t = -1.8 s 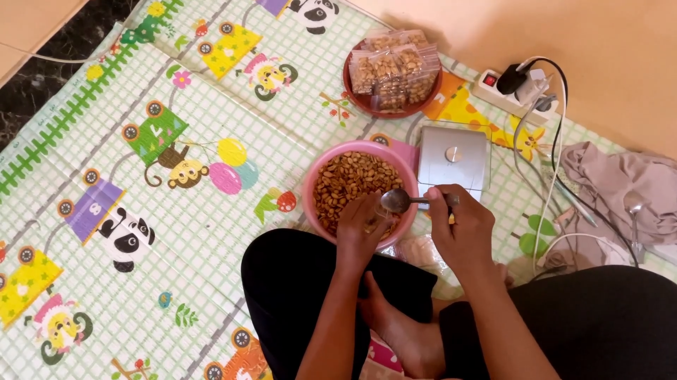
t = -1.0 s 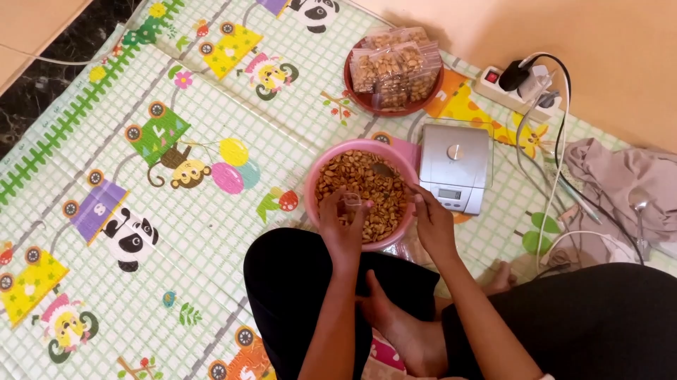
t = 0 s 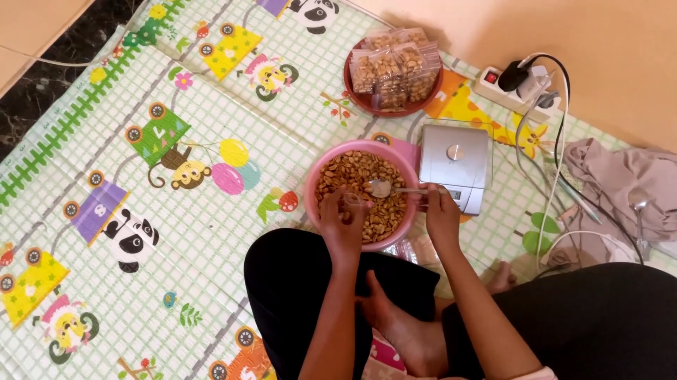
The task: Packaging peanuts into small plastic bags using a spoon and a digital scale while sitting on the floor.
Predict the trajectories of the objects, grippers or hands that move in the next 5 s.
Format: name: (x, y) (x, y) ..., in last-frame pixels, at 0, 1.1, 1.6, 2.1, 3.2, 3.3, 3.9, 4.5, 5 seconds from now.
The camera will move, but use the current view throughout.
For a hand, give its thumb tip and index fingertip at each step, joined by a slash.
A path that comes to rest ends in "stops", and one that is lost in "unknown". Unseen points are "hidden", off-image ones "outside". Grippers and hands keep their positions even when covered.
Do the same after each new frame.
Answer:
small clear plastic bag of peanuts: (351, 205) (363, 208) (381, 219) (433, 237) stops
left hand: (369, 201)/(342, 188) (384, 207)/(348, 183) (407, 225)/(385, 206) (444, 254)/(431, 225) (437, 251)/(430, 226) (437, 246)/(432, 228) (430, 240)/(428, 231) (436, 247)/(432, 233) (435, 252)/(429, 231)
right hand: (433, 186)/(418, 186) (435, 191)/(428, 191) (430, 230)/(445, 201) (442, 238)/(445, 231) (439, 244)/(442, 236) (440, 241)/(443, 234) (439, 242)/(442, 235) (439, 247)/(444, 223) (444, 244)/(448, 222)

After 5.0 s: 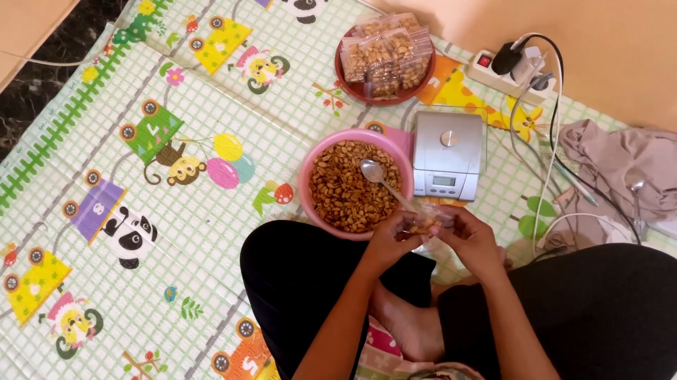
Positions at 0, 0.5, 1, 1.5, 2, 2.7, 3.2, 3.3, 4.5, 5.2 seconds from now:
small clear plastic bag of peanuts: (427, 224) (427, 230) (426, 224) (427, 237) (456, 139) (450, 141) (450, 141) (450, 141) (449, 142) (450, 206)
left hand: (427, 241)/(421, 220) (426, 234)/(422, 221) (420, 228)/(421, 222) (425, 234)/(428, 229) (405, 211)/(409, 208) (404, 214)/(405, 213) (399, 205)/(402, 219) (399, 205)/(402, 219) (401, 209)/(402, 218) (429, 227)/(419, 209)
right hand: (436, 233)/(439, 211) (439, 226)/(441, 217) (434, 230)/(438, 209) (438, 230)/(438, 222) (471, 149)/(469, 142) (500, 224)/(502, 220) (484, 225)/(492, 227) (483, 218)/(488, 221) (460, 189)/(450, 171) (470, 209)/(472, 206)

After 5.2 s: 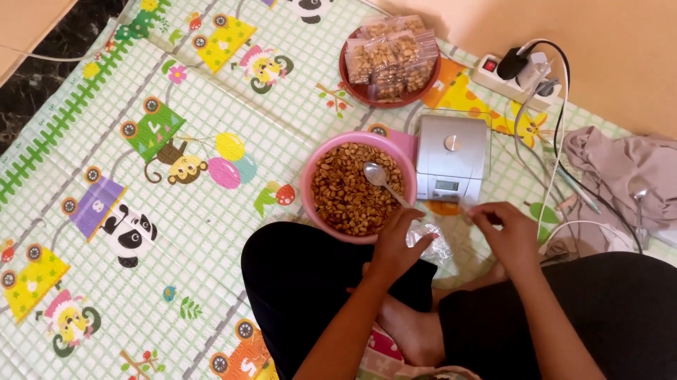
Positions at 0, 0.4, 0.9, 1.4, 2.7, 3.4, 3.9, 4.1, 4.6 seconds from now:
metal spoon: (389, 189) (389, 189) (389, 189) (389, 189) (414, 179) (421, 193) (420, 198) (427, 187) (408, 199)
small clear plastic bag of peanuts: (455, 213) (431, 249) (429, 242) (391, 219) (371, 207) (376, 208) (378, 207) (373, 207) (378, 211)
left hand: (433, 234)/(424, 216) (451, 265)/(441, 237) (438, 256)/(433, 232) (409, 236)/(394, 206) (394, 210)/(373, 194) (397, 212)/(375, 193) (398, 214)/(378, 195) (392, 209)/(374, 194) (389, 209)/(380, 194)
right hand: (475, 216)/(476, 213) (446, 242)/(448, 249) (442, 236)/(442, 226) (407, 223)/(413, 208) (437, 181)/(426, 181) (467, 180)/(445, 194) (458, 190)/(439, 201) (474, 190)/(451, 198) (435, 207)/(433, 197)

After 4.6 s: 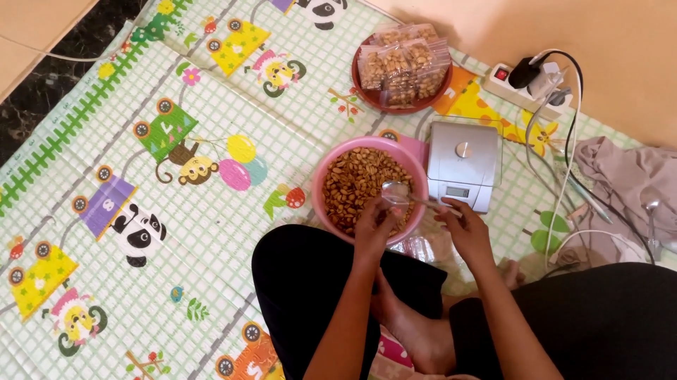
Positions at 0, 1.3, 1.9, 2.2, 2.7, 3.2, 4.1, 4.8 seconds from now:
metal spoon: (417, 201) (393, 194) stops
small clear plastic bag of peanuts: (389, 212) (480, 150) (464, 150) (464, 150) (464, 150) (464, 150) (470, 149) (449, 270)
left hand: (399, 211)/(389, 195) (417, 220)/(409, 200) (398, 208)/(398, 208) (391, 212)/(397, 220) (391, 209)/(394, 226) (392, 209)/(396, 225) (401, 209)/(403, 222) (446, 278)/(446, 268)
right hand: (445, 209)/(442, 200) (490, 151)/(493, 144) (473, 256)/(476, 256) (447, 292)/(448, 289) (444, 285)/(454, 287) (443, 276)/(446, 273) (471, 183)/(473, 164) (459, 276)/(467, 245)

